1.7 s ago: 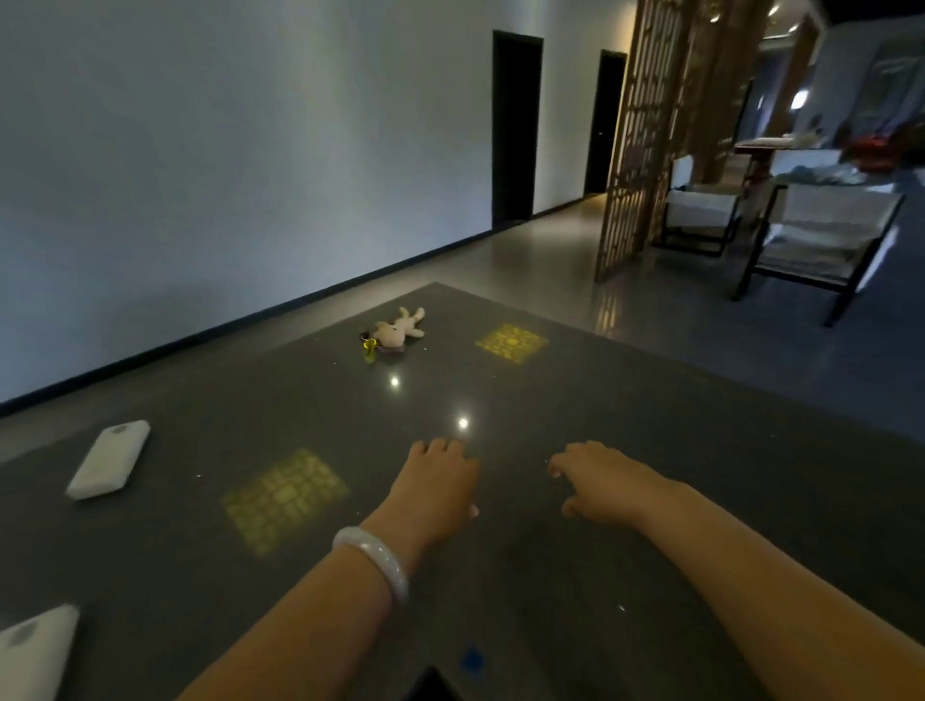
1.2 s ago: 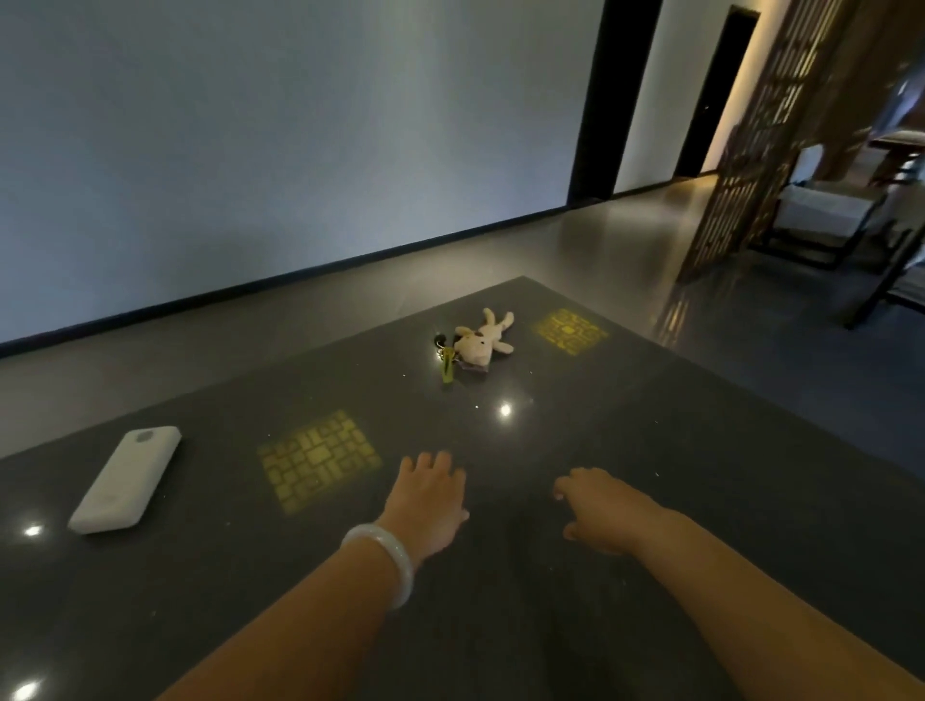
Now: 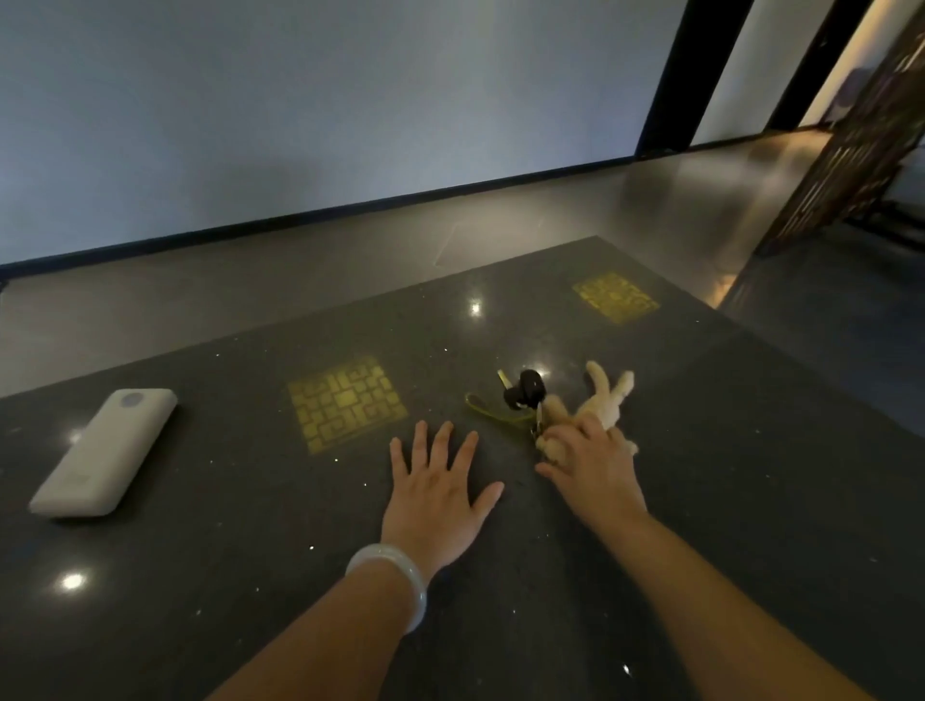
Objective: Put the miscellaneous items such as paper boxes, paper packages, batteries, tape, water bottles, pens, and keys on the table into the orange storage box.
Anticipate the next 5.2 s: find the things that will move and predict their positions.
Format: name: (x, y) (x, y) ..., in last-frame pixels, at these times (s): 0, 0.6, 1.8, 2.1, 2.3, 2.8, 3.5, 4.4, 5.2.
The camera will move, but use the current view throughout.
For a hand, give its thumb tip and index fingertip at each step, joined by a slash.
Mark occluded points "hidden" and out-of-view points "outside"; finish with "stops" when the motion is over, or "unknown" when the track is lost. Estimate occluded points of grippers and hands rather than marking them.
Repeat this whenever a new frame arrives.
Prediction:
plush bear keychain with keys: (581, 416) (667, 665) outside outside hidden hidden hidden hidden hidden
left hand: (500, 480)/(473, 426) (566, 657)/(609, 591) outside/(761, 696) outside outside unknown
right hand: (537, 465)/(541, 434) (703, 656)/(667, 622) outside outside unknown

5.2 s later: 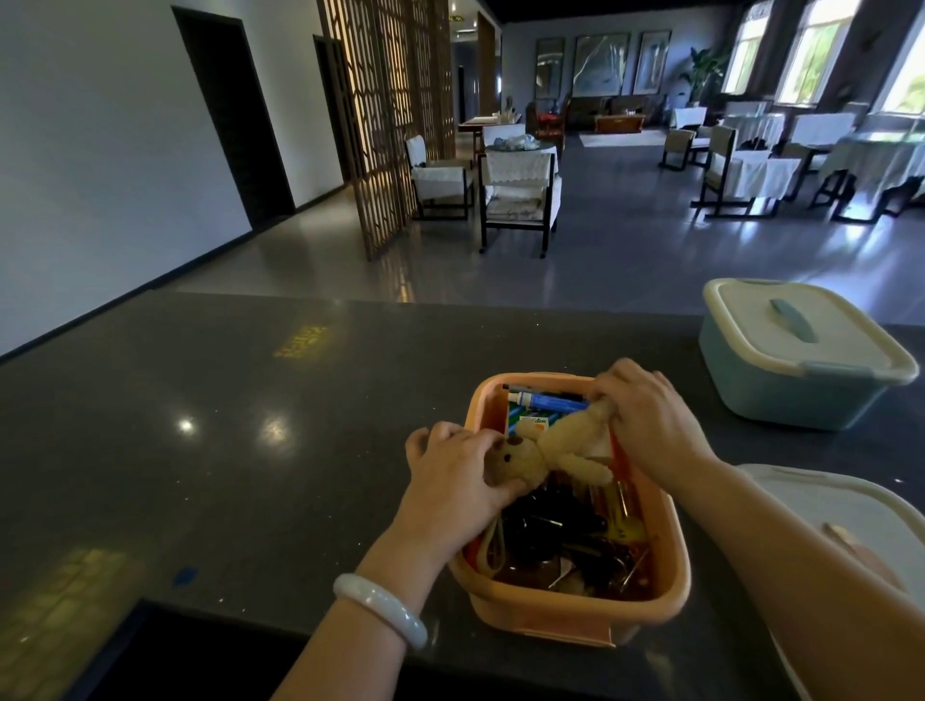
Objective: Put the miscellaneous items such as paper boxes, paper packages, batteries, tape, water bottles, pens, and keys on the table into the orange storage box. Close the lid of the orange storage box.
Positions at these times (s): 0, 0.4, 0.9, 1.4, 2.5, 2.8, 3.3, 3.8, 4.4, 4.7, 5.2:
plush bear keychain with keys: (546, 449) (542, 479) (541, 481) (538, 486) (531, 485) (531, 485) (531, 485) (531, 485) hidden hidden hidden
cream lid with orange handle: (856, 556) (856, 556) (856, 556) (856, 556) (856, 556) (856, 556) outside outside (574, 446) (557, 448) (545, 435)
left hand: (533, 473)/(510, 427) (527, 508)/(505, 448) (523, 495)/(513, 444) (522, 499)/(514, 452) (678, 490)/(667, 435) (891, 580)/(853, 515) (813, 602)/(748, 557) (798, 430)/(720, 356) (489, 456)/(457, 413) (471, 465)/(459, 422) (504, 462)/(514, 394)
right hand: (592, 408)/(585, 405) (593, 446)/(567, 436) (574, 439)/(578, 408) (546, 465)/(563, 420) (707, 451)/(705, 399) outside outside outside (648, 467)/(660, 442) (649, 490)/(664, 456) (644, 479)/(652, 445)

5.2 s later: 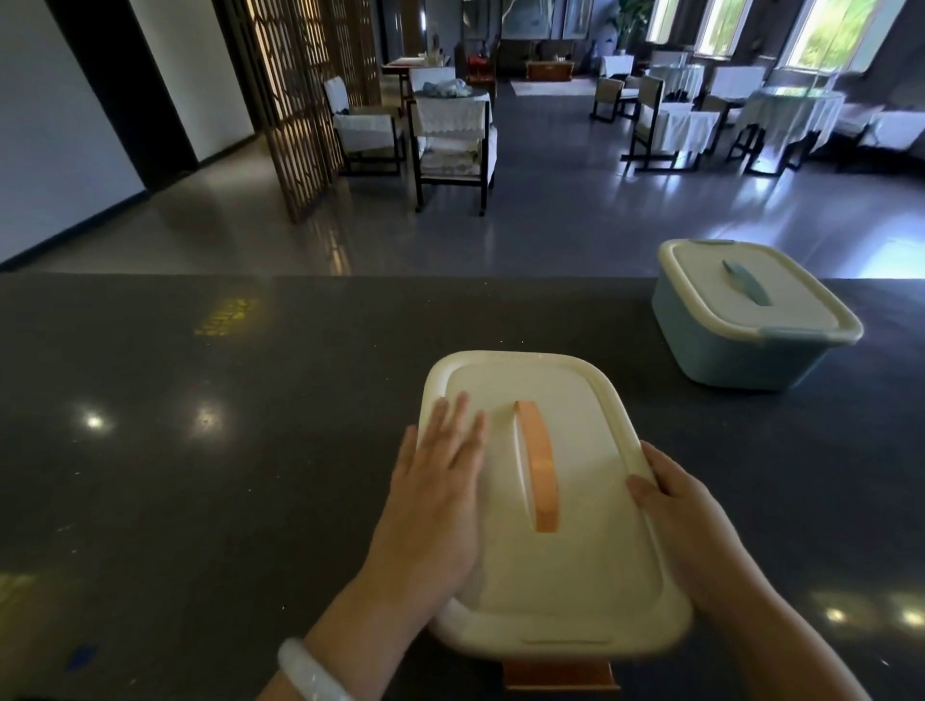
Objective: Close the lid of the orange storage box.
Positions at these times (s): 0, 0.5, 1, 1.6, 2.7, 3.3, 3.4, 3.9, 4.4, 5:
cream lid with orange handle: (541, 481) (538, 490) (538, 496) (540, 493) (540, 486) (535, 468) (535, 467) (536, 469) (532, 476) (527, 453)
left hand: (475, 479)/(483, 400) (535, 505)/(535, 431) (531, 510)/(532, 431) (534, 509)/(532, 431) (534, 419)/(529, 379) (538, 425)/(530, 381) (538, 423)/(530, 381) (538, 424)/(529, 386) (533, 421)/(528, 386) (474, 442)/(449, 402)
right hand: (625, 477)/(630, 435) (584, 604)/(566, 488) outside/(567, 516) (585, 696)/(570, 519) (551, 409)/(550, 399) (532, 363)/(536, 366) (534, 363)/(530, 359) (534, 362)/(529, 358) (540, 358)/(531, 357) (623, 379)/(623, 377)

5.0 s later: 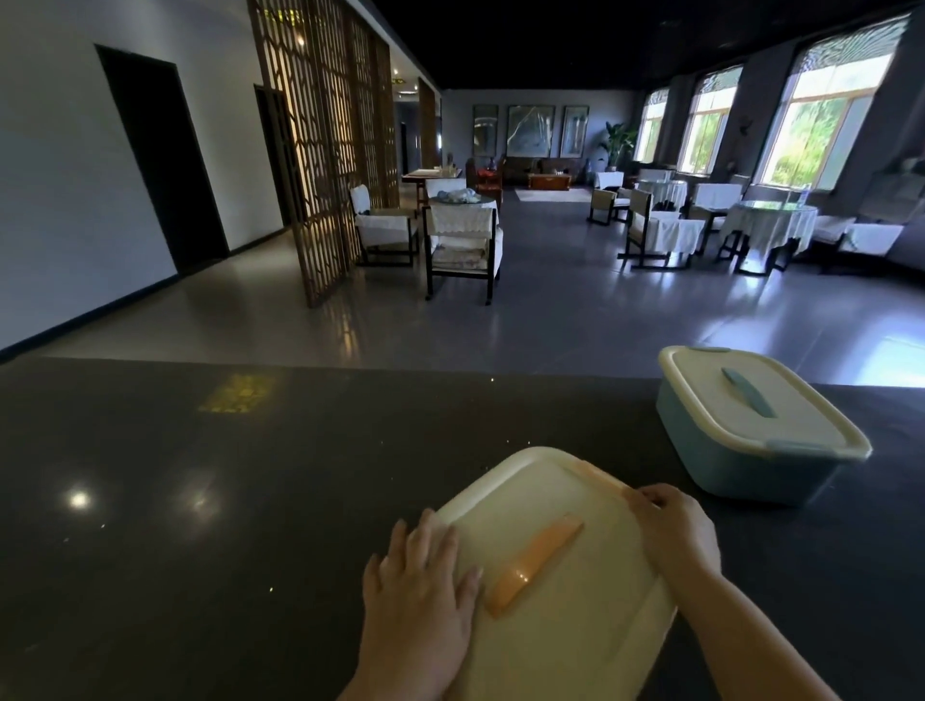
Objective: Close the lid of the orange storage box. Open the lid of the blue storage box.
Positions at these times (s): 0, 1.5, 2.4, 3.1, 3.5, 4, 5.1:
cream lid with orange handle: (538, 574) (520, 434) (518, 390) stops
orange storage box: hidden (518, 501) (517, 449) (512, 443) stops
blue storage box: (744, 461) (744, 461) (744, 461) (744, 461) (744, 461) (743, 478) (752, 554)
cream lid with blue handle: (753, 397) (753, 397) (753, 397) (753, 397) (753, 397) (746, 400) (732, 448)
left hand: (482, 561)/(458, 513) (466, 422)/(458, 396) (471, 380)/(464, 363) (572, 393)/(567, 381) (691, 374)/(673, 370) (704, 368)/(681, 357) (663, 412)/(638, 395)
right hand: (634, 491)/(633, 489) (621, 434)/(618, 411) (588, 383)/(599, 384) (703, 403)/(714, 398) (804, 374)/(809, 375) (788, 382)/(806, 361) (806, 409)/(812, 430)

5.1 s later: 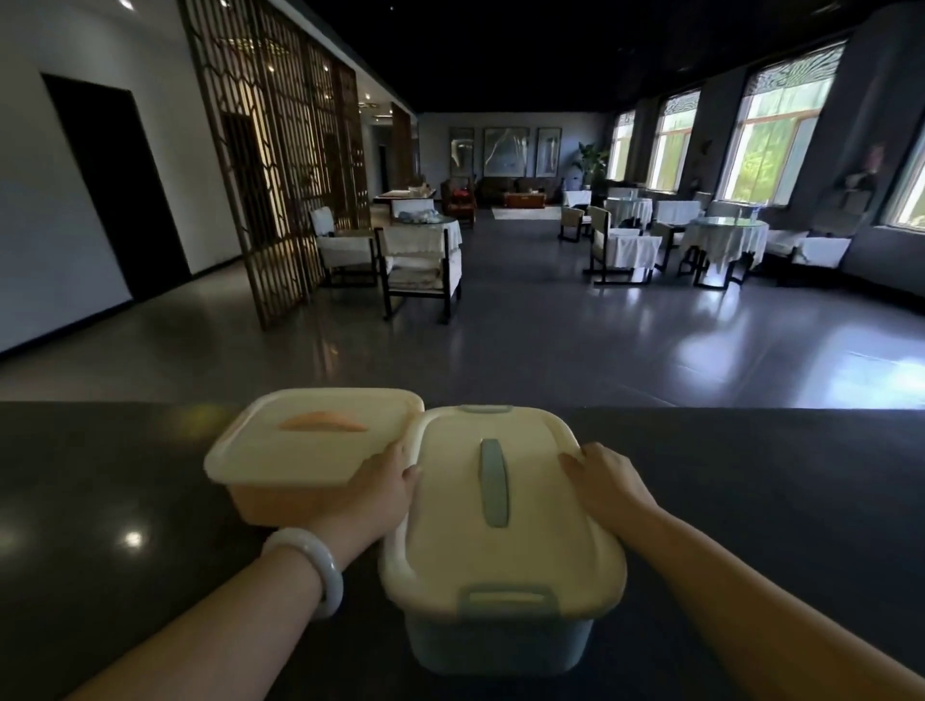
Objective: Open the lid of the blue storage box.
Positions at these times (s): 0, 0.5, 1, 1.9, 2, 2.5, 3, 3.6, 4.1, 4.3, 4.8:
blue storage box: (499, 614) outside outside outside outside outside outside outside outside outside outside
cream lid with blue handle: (496, 494) (304, 618) (24, 658) outside outside outside outside outside outside outside outside
left hand: (417, 458)/(407, 438) (190, 580)/(203, 566) outside outside outside outside outside outside outside outside outside
right hand: (567, 451)/(577, 472) (393, 557)/(408, 576) (132, 583)/(150, 598) outside/(3, 631) outside outside outside outside outside outside/(5, 548) (0, 541)/(25, 572)

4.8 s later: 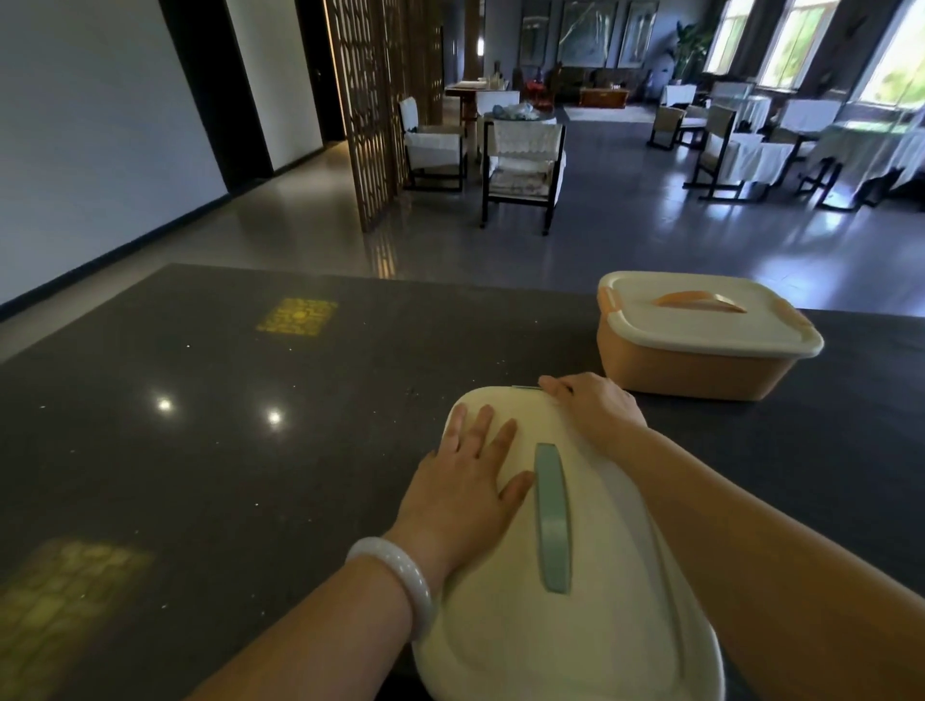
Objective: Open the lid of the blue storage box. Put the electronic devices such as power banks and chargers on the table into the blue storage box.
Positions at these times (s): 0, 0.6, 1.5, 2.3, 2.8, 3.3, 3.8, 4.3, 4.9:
cream lid with blue handle: (554, 529) (559, 524) (682, 471) (848, 539) (839, 554) (829, 552) (829, 552) (829, 552) hidden
left hand: (530, 470)/(511, 416) (531, 463)/(513, 410) (611, 445)/(544, 376) (814, 539)/(734, 476) (807, 556)/(735, 497) (792, 525)/(767, 515) (668, 434)/(639, 423) (352, 641)/(306, 610) outside
right hand: (547, 372)/(547, 401) (617, 470)/(657, 429) (766, 462)/(764, 437) (904, 537)/(921, 514) (895, 549)/outside (872, 508)/(882, 475) (710, 414)/(692, 385) (431, 524)/(417, 482) outside

